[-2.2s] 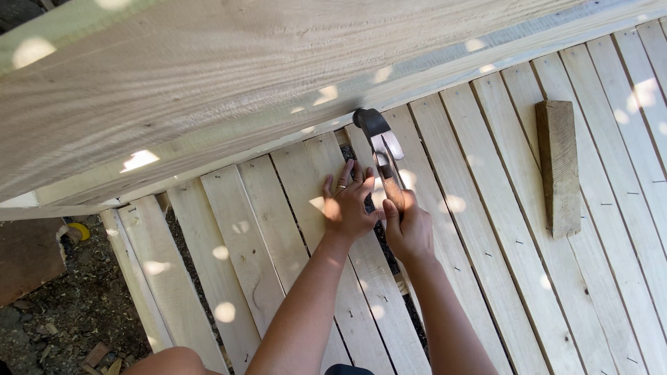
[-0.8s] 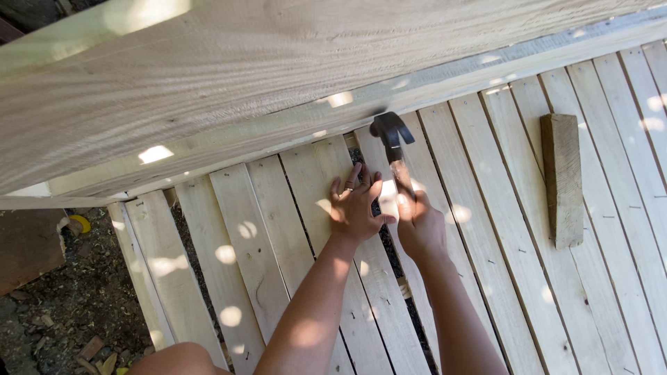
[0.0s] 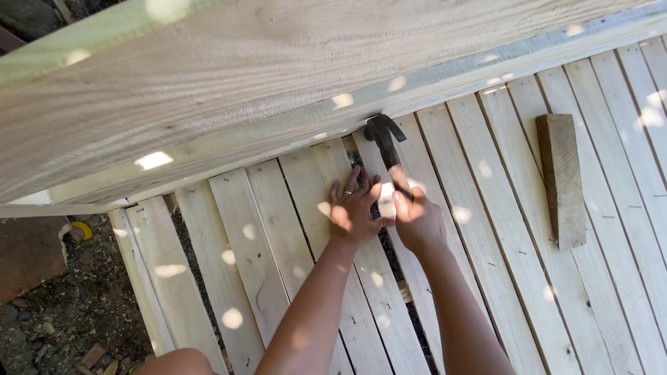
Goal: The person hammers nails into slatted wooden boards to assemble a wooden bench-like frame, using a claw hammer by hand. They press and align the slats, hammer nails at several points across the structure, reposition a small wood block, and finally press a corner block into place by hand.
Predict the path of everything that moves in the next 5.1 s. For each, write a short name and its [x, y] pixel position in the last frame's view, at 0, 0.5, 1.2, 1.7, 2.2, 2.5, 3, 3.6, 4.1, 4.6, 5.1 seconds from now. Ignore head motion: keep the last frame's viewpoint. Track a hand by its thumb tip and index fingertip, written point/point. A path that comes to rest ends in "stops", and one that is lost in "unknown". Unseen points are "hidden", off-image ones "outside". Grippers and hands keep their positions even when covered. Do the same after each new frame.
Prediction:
claw hammer: [401, 185] [409, 196] [414, 200] [470, 232] [494, 257] [496, 267] stops
pale wooden slat: [375, 266] [375, 266] [375, 266] [375, 266] [375, 266] [361, 274] [365, 275] [371, 279] [373, 278] [367, 278] [374, 299]
pale wooden slat: [341, 271] [341, 271] [341, 271] [341, 271] [341, 271] [341, 271] [332, 283] [334, 285] [339, 285] [336, 287] [335, 298]
left hand: [393, 222]/[379, 176] [394, 228]/[378, 181] [391, 224]/[379, 179] [388, 224]/[379, 180] [341, 224]/[325, 194] [320, 223]/[307, 194] [334, 220]/[325, 192] [341, 218]/[325, 190] [344, 214]/[334, 194] [347, 220]/[334, 198] [353, 247]/[333, 206]
right hand: [396, 191]/[399, 181] [401, 190]/[404, 201] [409, 202]/[410, 211] [457, 236]/[465, 246] [473, 250]/[496, 243] [378, 260]/[385, 247] [340, 256]/[374, 247] [348, 257]/[387, 213] [352, 255]/[386, 216] [348, 253]/[379, 222] [347, 258]/[377, 231]

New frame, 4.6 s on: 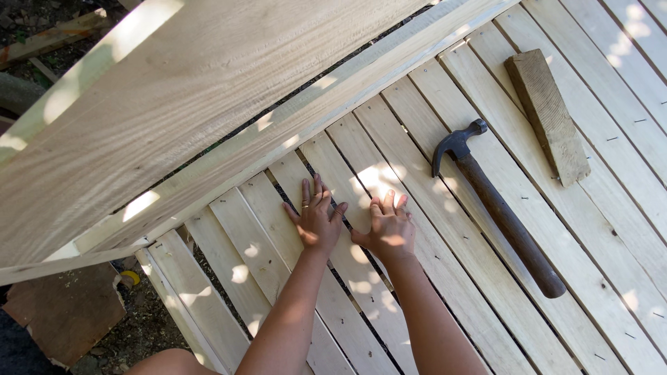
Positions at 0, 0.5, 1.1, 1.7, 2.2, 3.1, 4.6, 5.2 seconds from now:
claw hammer: [494, 203] [494, 203] [494, 203] [494, 203] [494, 203] [452, 190] [349, 182] [356, 186]
pale wooden slat: [380, 255] [391, 273] [408, 307] [424, 345] [387, 247] stops
pale wooden slat: [352, 271] [354, 280] [370, 318] [350, 257] stops
left hand: [345, 204]/[329, 188] [356, 228]/[328, 194] [350, 235]/[318, 200] [336, 240]/[306, 205] [351, 235]/[317, 196] [357, 220]/[324, 183] [354, 218]/[328, 182] [358, 220]/[331, 187]
right hand: [354, 235]/[376, 199] [353, 240]/[376, 207] [351, 257]/[371, 221] [340, 264]/[361, 226] [352, 254]/[371, 218] [447, 207]/[459, 214] [347, 191]/[364, 198] [351, 194]/[365, 197]

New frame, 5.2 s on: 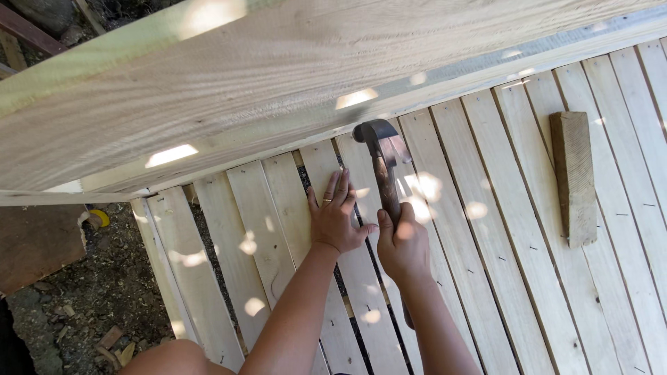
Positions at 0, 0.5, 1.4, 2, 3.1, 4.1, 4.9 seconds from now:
claw hammer: [390, 203] [424, 220] [455, 240] [455, 240] [455, 240] [455, 240] [461, 245]
pale wooden slat: [355, 266] [355, 266] [358, 275] [361, 274] [373, 312] outside [359, 268]
left hand: [372, 233]/[352, 192] [376, 229]/[348, 181] [314, 201]/[309, 181] [316, 204]/[313, 184] [328, 229]/[327, 202] [311, 240]/[308, 209] [328, 230]/[324, 202]
right hand: [379, 208]/[389, 214] [412, 214]/[413, 233] [329, 248]/[363, 202] [328, 249]/[353, 200] [339, 271]/[368, 240] [342, 327]/[359, 301] [438, 255]/[470, 246]

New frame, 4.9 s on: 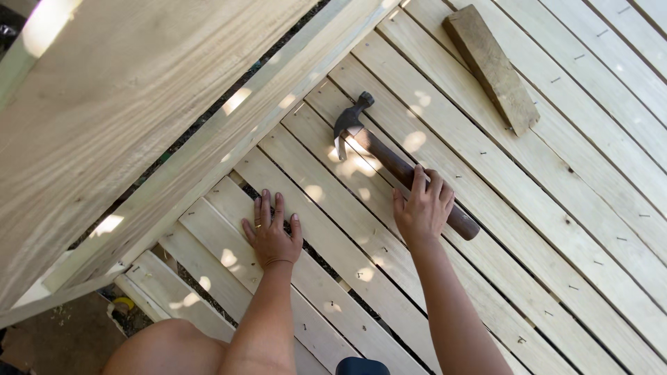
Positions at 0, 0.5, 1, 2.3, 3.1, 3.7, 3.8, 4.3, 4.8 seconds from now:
claw hammer: [404, 172] [403, 155] [397, 155] [292, 189] [288, 188] [300, 177] [340, 167] [382, 129] [381, 128]
left hand: [294, 216]/[279, 193] [296, 202]/[257, 185] [294, 199]/[267, 186] [295, 196]/[266, 183] [289, 197]/[266, 184] [285, 201]/[262, 183] [284, 202]/[262, 184] [323, 186]/[303, 162] [322, 189]/[302, 164]
right hand: [396, 190]/[418, 168] [398, 169]/[411, 157] [387, 164]/[407, 145] [297, 201]/[310, 189] [290, 199]/[304, 193] [304, 185]/[321, 181] [341, 177]/[355, 168] [383, 142]/[392, 119] [385, 151]/[391, 119]

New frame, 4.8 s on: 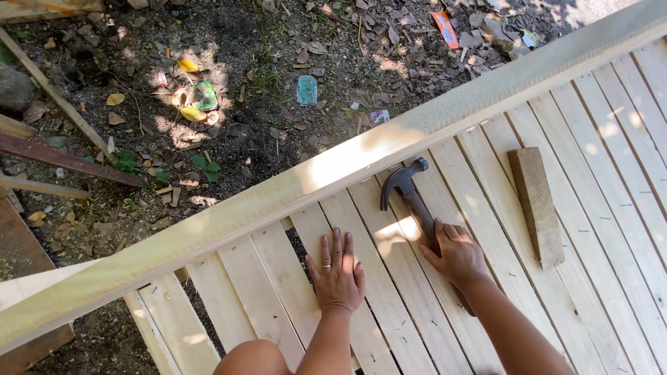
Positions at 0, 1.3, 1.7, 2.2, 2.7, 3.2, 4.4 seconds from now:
claw hammer: [429, 229] [410, 204] [409, 198] [406, 195] [412, 192] [419, 200] [419, 200]
pale wooden slat: [302, 302] [302, 302] [302, 302] [302, 302] [302, 302] [302, 302] [304, 317]
left hand: [357, 265]/[346, 235] [345, 243]/[336, 219] [375, 236]/[361, 222] [373, 235]/[361, 219] [269, 289]/[228, 298] [267, 294]/[242, 281] [289, 275]/[270, 247]
right hand: [424, 248]/[437, 222] [397, 205]/[401, 203] [401, 204]/[403, 193] [396, 196]/[404, 190] [393, 204]/[382, 191] [334, 296]/[314, 283] [404, 245]/[398, 244]

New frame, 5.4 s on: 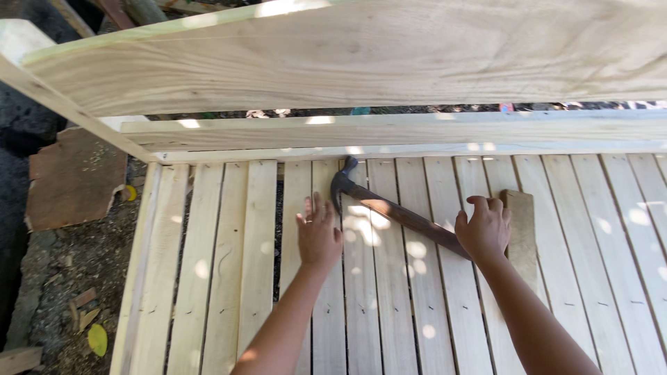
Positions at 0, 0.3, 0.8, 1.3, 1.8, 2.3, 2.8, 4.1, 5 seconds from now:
claw hammer: [399, 215] [399, 215] [399, 215] [384, 188] [385, 206] [222, 176] [128, 110] outside [284, 123]
wedge-shaped wood block: [520, 245] [519, 252] [347, 216] [159, 208] [192, 198] [204, 192] [186, 193] [170, 208] [211, 197]
left hand: [335, 229]/[328, 199] [431, 251]/[430, 222] [331, 211]/[343, 205] [178, 201]/[149, 191] [207, 199]/[188, 180] [215, 187]/[201, 183] [193, 189]/[178, 178] [176, 207]/[166, 186] [234, 201]/[222, 184]
right hand: [463, 216]/[473, 202] [498, 246]/[530, 224] [343, 221]/[346, 187] [367, 191]/[364, 182] [376, 214]/[386, 209] [168, 168]/[217, 174] [88, 116]/[160, 116] outside/[28, 130] [263, 123]/[286, 138]

